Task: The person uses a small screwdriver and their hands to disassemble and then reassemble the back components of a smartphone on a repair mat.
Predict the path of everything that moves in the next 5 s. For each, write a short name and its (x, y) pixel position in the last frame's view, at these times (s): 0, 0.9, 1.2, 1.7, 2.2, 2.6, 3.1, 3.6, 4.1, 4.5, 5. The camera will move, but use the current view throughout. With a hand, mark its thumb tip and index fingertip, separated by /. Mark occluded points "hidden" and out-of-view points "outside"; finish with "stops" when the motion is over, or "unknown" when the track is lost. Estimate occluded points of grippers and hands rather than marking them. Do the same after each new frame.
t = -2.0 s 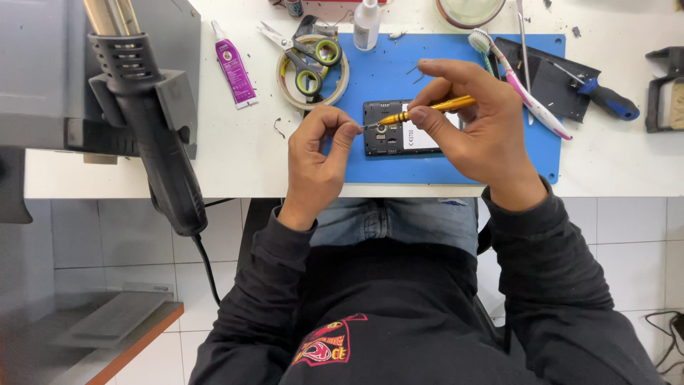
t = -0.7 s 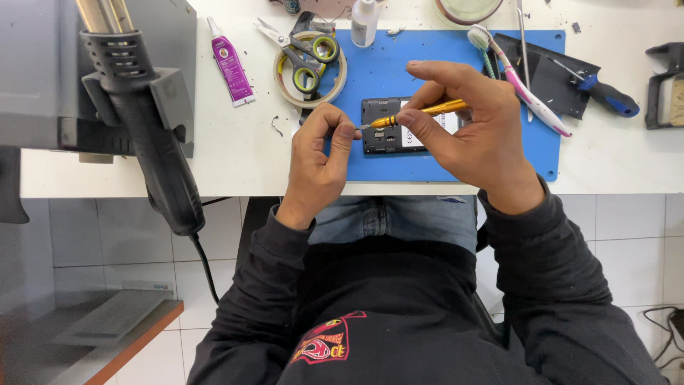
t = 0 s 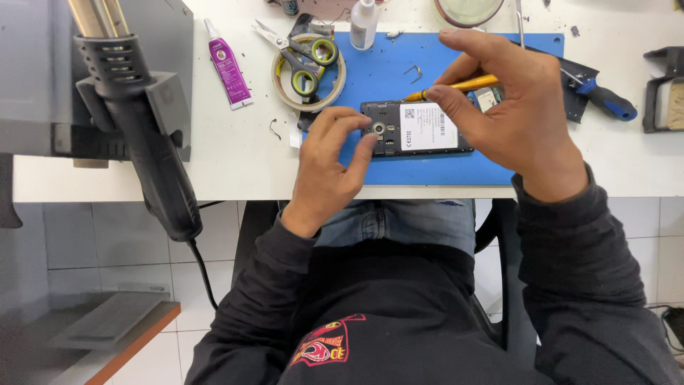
gold precision screwdriver: (453, 89) (450, 76) (448, 76) hidden hidden hidden hidden hidden hidden hidden (425, 107)
left hand: (371, 134)/(367, 124) (368, 132)/(364, 127) (367, 132)/(363, 125) (364, 131)/(368, 132) (372, 134)/(372, 134) (372, 133)/(371, 135) (372, 133)/(371, 134) (374, 134)/(373, 133) (371, 133)/(372, 133) (370, 133)/(371, 133) (374, 132)/(372, 110)
right hand: (431, 88)/(444, 38) (427, 86)/(422, 37) (425, 89)/(417, 42) (410, 89)/(398, 74) (409, 85)/(395, 72) (411, 85)/(402, 83) (404, 82)/(401, 76) (413, 87)/(375, 48) (406, 87)/(384, 48) (406, 93)/(382, 61) (408, 115)/(406, 67)

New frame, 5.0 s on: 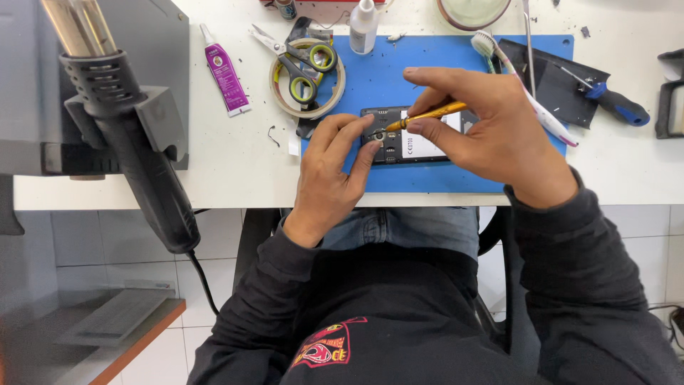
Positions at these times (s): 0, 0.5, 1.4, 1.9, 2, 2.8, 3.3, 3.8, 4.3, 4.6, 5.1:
gold precision screwdriver: (425, 117) (420, 133) (418, 134) (413, 135) (413, 135) (414, 136) (415, 134) (418, 133) (423, 130) (442, 94) (414, 82)
left hand: (373, 141)/(372, 118) (368, 141)/(368, 143) (334, 130)/(346, 135) (332, 131)/(346, 142) (331, 132)/(347, 143) (330, 133)/(346, 142) (335, 133)/(346, 148) (337, 135)/(347, 148) (337, 134)/(355, 142) (367, 140)/(365, 135) (374, 142)/(371, 139)
right hand: (409, 124)/(406, 76) (395, 142)/(394, 98) (409, 142)/(420, 103) (401, 141)/(410, 103) (401, 142)/(410, 104) (405, 140)/(415, 105) (403, 139)/(414, 99) (405, 137)/(416, 98) (409, 137)/(421, 92) (420, 100)/(421, 48) (396, 89)/(378, 45)

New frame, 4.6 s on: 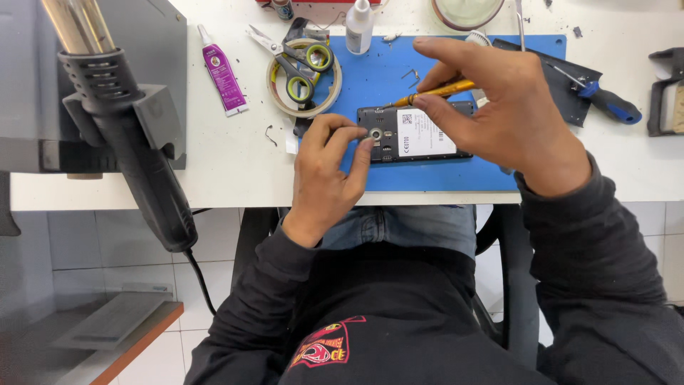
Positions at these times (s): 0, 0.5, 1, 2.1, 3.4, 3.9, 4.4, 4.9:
gold precision screwdriver: (438, 93) (410, 81) (402, 82) hidden hidden hidden hidden hidden
right hand: (417, 99)/(418, 48) (393, 89)/(375, 45) (384, 94)/(356, 54) (366, 89)/(369, 91) (373, 91)/(342, 62) (370, 94)/(327, 80) (367, 101)/(337, 76) (377, 97)/(337, 83)

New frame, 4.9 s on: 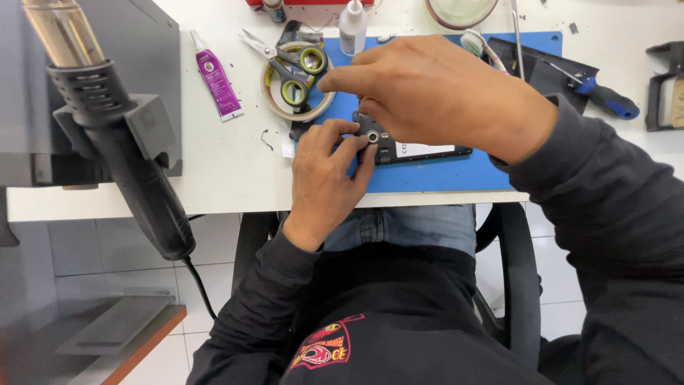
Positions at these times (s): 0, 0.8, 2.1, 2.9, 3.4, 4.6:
gold precision screwdriver: hidden (415, 69) (425, 91) stops
black phone back cover: (549, 75) (549, 75) (549, 75) (539, 74) (539, 71) (524, 56)
pink and white toothbrush: (498, 64) hidden (531, 85) (507, 100) (506, 100) (497, 147)
blue and black screwdriver: (596, 92) (596, 92) (596, 92) (596, 92) (596, 92) (622, 79)
thin metal pry tool: (519, 50) (519, 50) (519, 50) (528, 67) (547, 59) (547, 59)
flat labeled scraper: hidden hidden (486, 123) (503, 131) (516, 142) (516, 142)
right hand: (372, 100)/(331, 87) (396, 65)/(388, 60) (513, 102)/(515, 86) (513, 106)/(512, 96) (509, 103)/(507, 101) (533, 73)/(522, 64)

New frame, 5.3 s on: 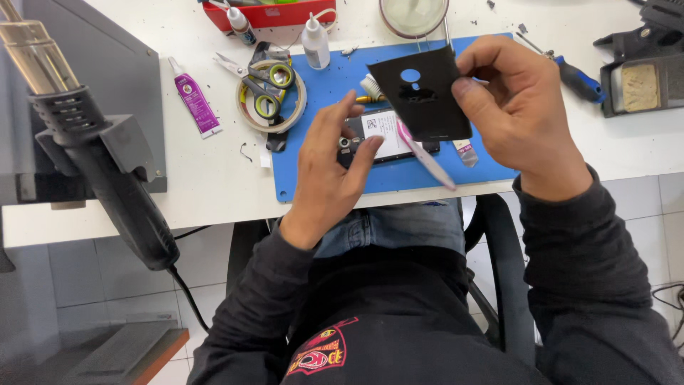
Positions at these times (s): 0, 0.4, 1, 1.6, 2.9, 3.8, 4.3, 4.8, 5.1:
gold precision screwdriver: (374, 98) hidden hidden (445, 79) (466, 71) stops
black smartphone: (383, 136) (383, 136) (383, 136) (383, 136) (383, 136) (383, 136) (383, 136) (379, 148) (378, 153)
black phone back cover: (424, 95) (356, 80) (319, 92) (344, 96) (374, 112) (383, 135) (383, 135) (380, 150) (378, 154)
pink and white toothbrush: (414, 147) (402, 161) (415, 96) (440, 99) (469, 82) stops
green tweezers: (438, 82) (438, 82) (438, 82) (432, 72) (455, 68) stops
left hand: (375, 138)/(356, 93) (336, 110)/(338, 116) (303, 124)/(307, 130) (328, 127)/(330, 131) (364, 139)/(364, 134) (340, 151)/(339, 127) (341, 153)/(338, 126) (359, 143)/(354, 126) (356, 144)/(359, 136)
right hand: (460, 81)/(459, 73) (404, 152)/(427, 132) (410, 102)/(405, 80) (425, 103)/(460, 63) (395, 149)/(383, 84) (407, 163)/(384, 116) (407, 167)/(385, 117) (392, 158)/(393, 129) (385, 140)/(382, 133)

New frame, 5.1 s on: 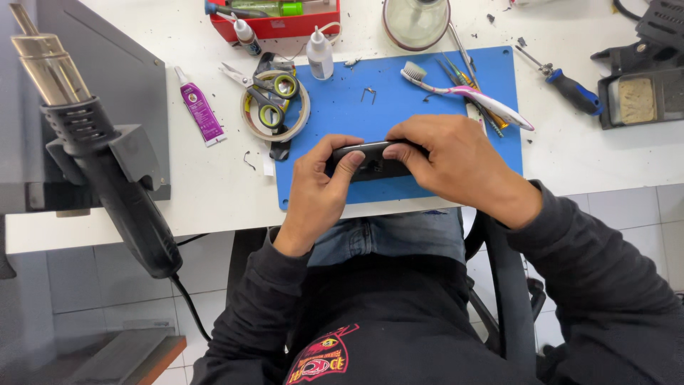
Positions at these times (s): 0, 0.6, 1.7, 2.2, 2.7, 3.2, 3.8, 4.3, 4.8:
black smartphone: (381, 160) (382, 146) (381, 148) (383, 160) (378, 158) (387, 157) (391, 147) (394, 143) (397, 128)
black phone back cover: (381, 161) (382, 149) (381, 147) (384, 155) (378, 153) (392, 152) (397, 139) (396, 139) hidden
left hand: (359, 152)/(362, 143) (346, 143)/(352, 138) (342, 131)/(346, 136) (379, 181)/(378, 152) (370, 165)/(374, 149) (379, 167)/(389, 150) (364, 154)/(393, 137) (354, 150)/(389, 134) (385, 157)/(371, 122)
right hand: (387, 147)/(384, 141) (413, 131)/(411, 130) (404, 160)/(390, 163) (400, 152)/(394, 147) (386, 151)/(378, 154) (409, 155)/(403, 143) (422, 145)/(413, 127) (420, 149)/(415, 114) (430, 124)/(423, 100)

